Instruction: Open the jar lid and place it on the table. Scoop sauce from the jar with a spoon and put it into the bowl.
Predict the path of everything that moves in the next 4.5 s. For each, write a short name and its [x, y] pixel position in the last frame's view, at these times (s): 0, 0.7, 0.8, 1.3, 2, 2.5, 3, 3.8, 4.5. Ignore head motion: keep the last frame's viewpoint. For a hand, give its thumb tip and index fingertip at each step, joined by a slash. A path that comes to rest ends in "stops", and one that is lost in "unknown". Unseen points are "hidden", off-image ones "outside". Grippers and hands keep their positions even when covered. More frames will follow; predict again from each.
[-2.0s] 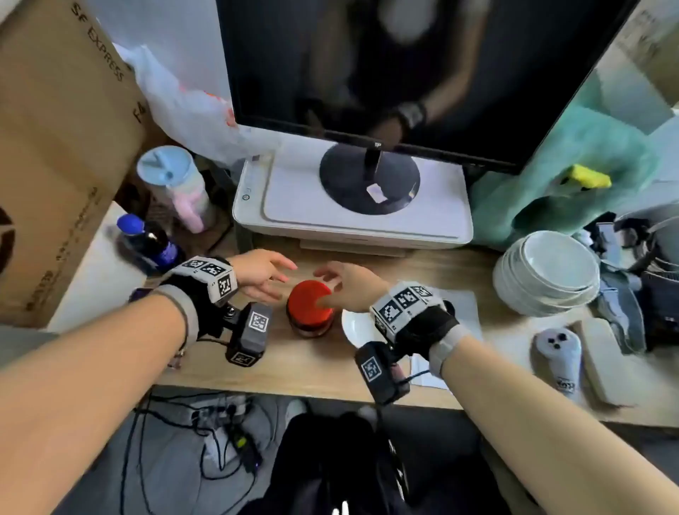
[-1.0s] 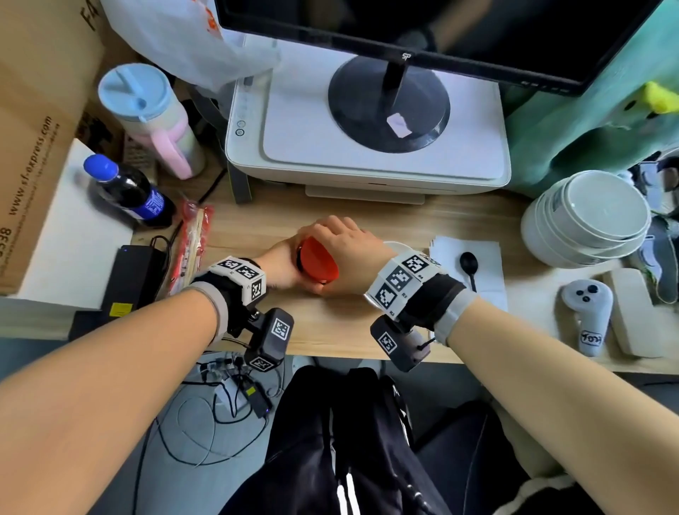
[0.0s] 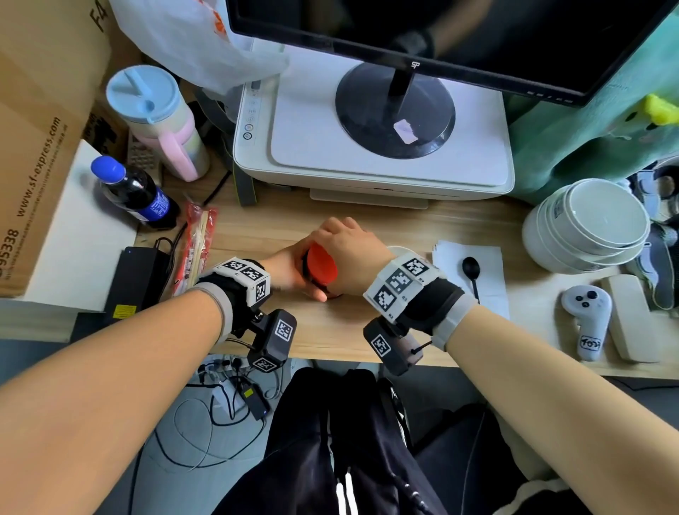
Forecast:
red jar lid: [323, 262] [345, 230] [375, 229] [443, 233] [410, 233] stops
glass jar of chili sauce: [315, 277] [329, 268] [330, 266] [331, 265] [333, 265] [333, 267] [332, 266] [327, 265] [334, 264]
black plastic spoon: [473, 278] [473, 278] [473, 278] [473, 278] [473, 278] [473, 278] [481, 290] [376, 245] [366, 247]
left hand: [326, 299]/[325, 251] [330, 304]/[329, 244] [327, 302]/[327, 243] [325, 300]/[329, 242] [326, 300]/[329, 242] [331, 302]/[323, 242] [333, 301]/[319, 243] [332, 296]/[323, 239] [336, 297]/[332, 238]
right hand: [320, 279]/[309, 241] [336, 239]/[342, 200] [367, 224]/[374, 201] [428, 231]/[454, 217] [413, 230]/[434, 221] [473, 297]/[479, 304] [473, 305]/[480, 318] [396, 232]/[390, 237] [381, 226]/[376, 239]

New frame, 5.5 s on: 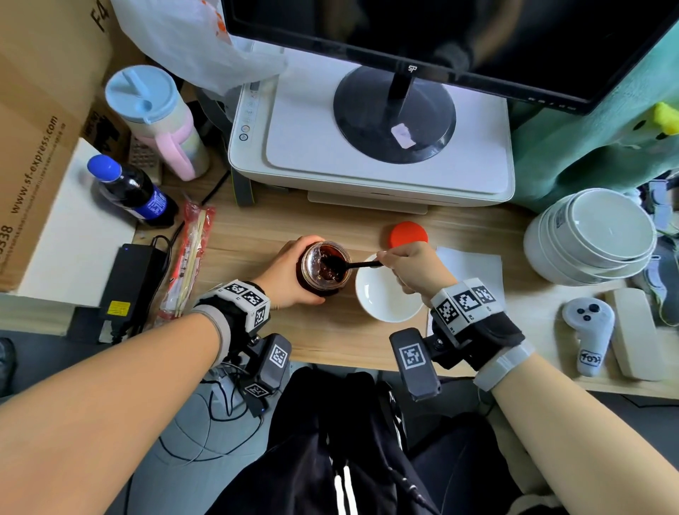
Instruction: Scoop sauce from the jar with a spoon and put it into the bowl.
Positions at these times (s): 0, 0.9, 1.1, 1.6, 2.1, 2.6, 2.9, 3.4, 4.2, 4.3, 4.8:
black plastic spoon: [359, 264] [355, 263] [359, 257] [362, 253] [360, 256] [371, 265] [392, 261] [410, 294] [415, 287] [417, 283] [484, 289]
right hand: [377, 253]/[380, 270] [370, 248]/[371, 266] [383, 247]/[390, 277] [389, 240]/[385, 255] [387, 249]/[377, 261] [398, 258]/[388, 271] [421, 256]/[416, 270] [430, 288]/[427, 292] [434, 285]/[433, 295] [440, 283]/[437, 298] [494, 307]/[485, 315]

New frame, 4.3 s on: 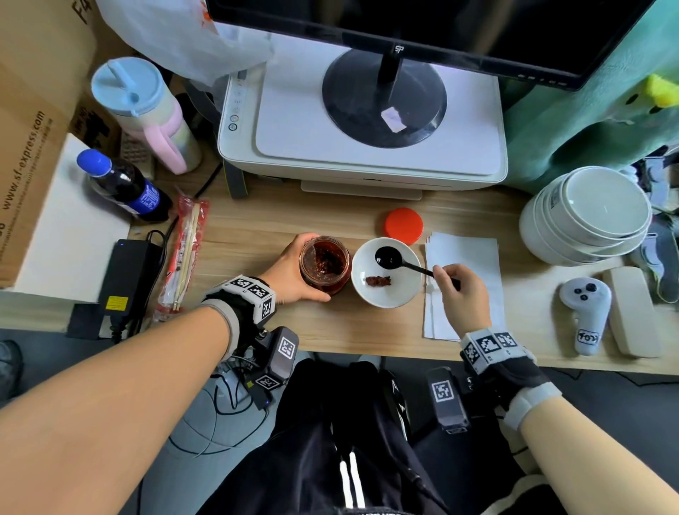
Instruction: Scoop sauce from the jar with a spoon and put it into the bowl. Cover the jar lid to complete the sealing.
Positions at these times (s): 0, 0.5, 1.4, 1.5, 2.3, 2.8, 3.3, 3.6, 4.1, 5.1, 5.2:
red jar lid: [403, 226] [403, 226] [403, 226] [403, 226] [403, 226] [407, 228] [367, 225] [326, 246] [317, 256] stops
glass jar of chili sauce: [325, 264] [325, 264] [325, 265] [325, 264] [324, 259] [324, 259] [323, 258] [316, 265] [311, 274] stops
black plastic spoon: [410, 265] [479, 270] [461, 272] stops
right hand: [435, 267]/[432, 282] [491, 290]/[482, 298] [496, 304]/[474, 310] [499, 300]/[476, 307] [409, 247]/[403, 206] [399, 245]/[403, 208] [360, 255]/[363, 202] [326, 276]/[316, 222] [321, 271]/[296, 233] [335, 266]/[293, 221] [327, 270]/[297, 232]

